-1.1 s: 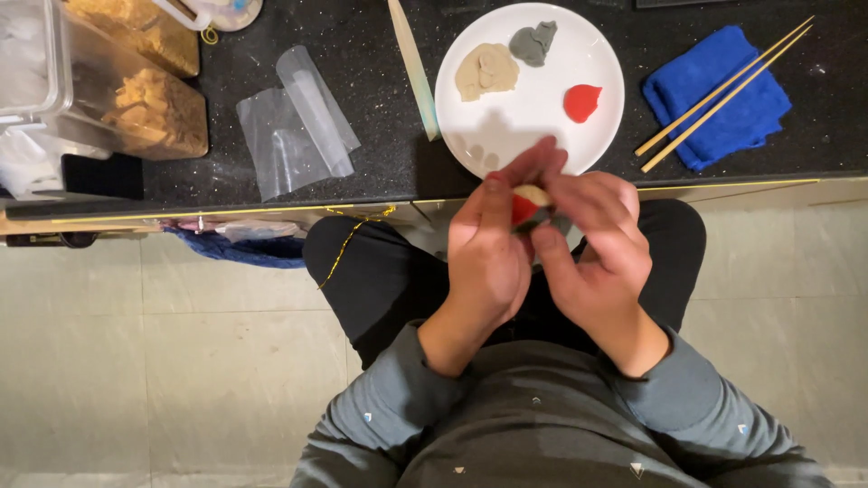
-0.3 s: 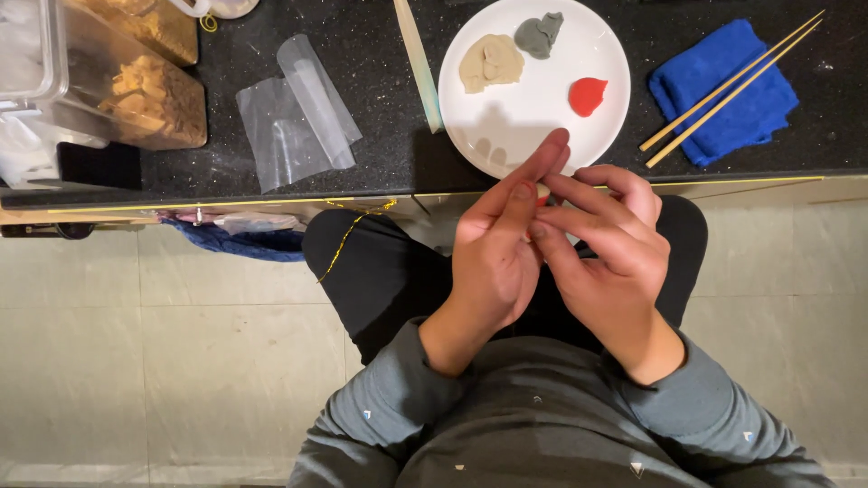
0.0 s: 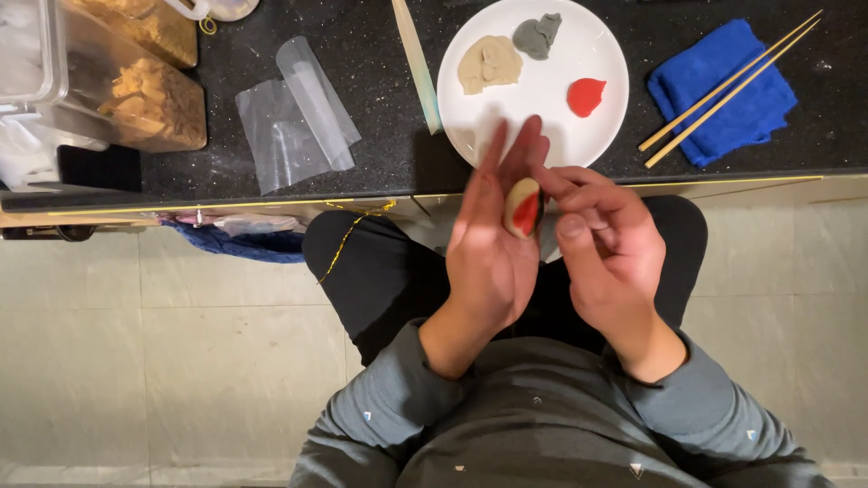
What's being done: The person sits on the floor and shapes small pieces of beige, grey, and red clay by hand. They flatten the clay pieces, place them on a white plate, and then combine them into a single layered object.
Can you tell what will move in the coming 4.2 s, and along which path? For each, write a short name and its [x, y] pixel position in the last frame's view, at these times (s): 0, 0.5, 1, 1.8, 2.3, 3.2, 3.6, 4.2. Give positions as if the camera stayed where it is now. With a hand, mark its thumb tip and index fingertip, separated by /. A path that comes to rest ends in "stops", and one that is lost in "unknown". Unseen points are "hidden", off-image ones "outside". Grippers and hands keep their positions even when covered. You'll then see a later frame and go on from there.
beige, grey and red layered clay piece: [523, 207] [530, 206] [519, 215] [507, 220] [543, 218] [533, 213] [528, 223] [532, 193]
left hand: [500, 179]/[515, 132] [501, 179]/[540, 151] [481, 183]/[517, 169] [457, 176]/[504, 165] [519, 203]/[562, 159] [555, 226]/[570, 164] [547, 237]/[575, 177] [515, 188]/[540, 145]
right hand: [560, 216]/[559, 210] [522, 224]/[540, 204] [537, 226]/[535, 210] [543, 230]/[548, 206] [550, 223]/[558, 197] [562, 215]/[554, 200] [546, 220]/[558, 205] [556, 195]/[558, 163]

